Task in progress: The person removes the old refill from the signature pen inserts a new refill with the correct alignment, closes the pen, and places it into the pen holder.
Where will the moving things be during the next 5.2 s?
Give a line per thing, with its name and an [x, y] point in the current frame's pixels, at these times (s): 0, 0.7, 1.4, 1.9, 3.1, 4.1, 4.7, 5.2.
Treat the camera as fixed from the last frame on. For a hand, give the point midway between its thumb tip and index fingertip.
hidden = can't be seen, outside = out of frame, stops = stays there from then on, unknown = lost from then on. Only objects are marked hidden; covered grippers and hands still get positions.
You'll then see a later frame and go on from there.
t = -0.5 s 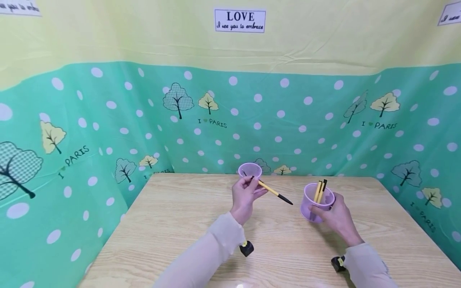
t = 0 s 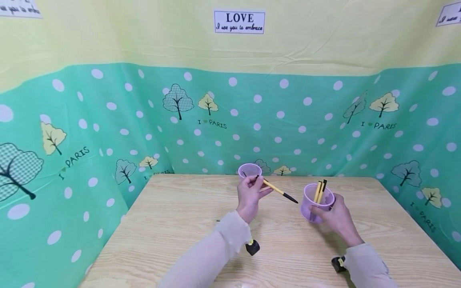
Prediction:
yellow and black pen: [279, 190] [286, 186] [298, 187] [302, 189] [308, 196] stops
left hand: [262, 179] [269, 176] [282, 178] [288, 181] [297, 186] [303, 192] [303, 195] [296, 201]

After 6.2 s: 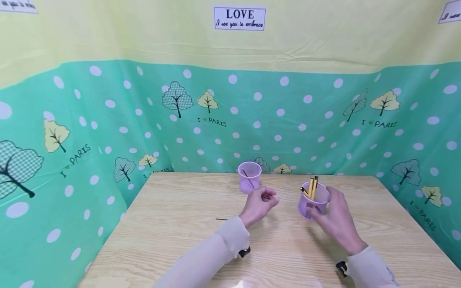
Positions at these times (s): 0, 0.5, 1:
left hand: [275, 199] [264, 203] unknown
right hand: [318, 200] [308, 204] unknown

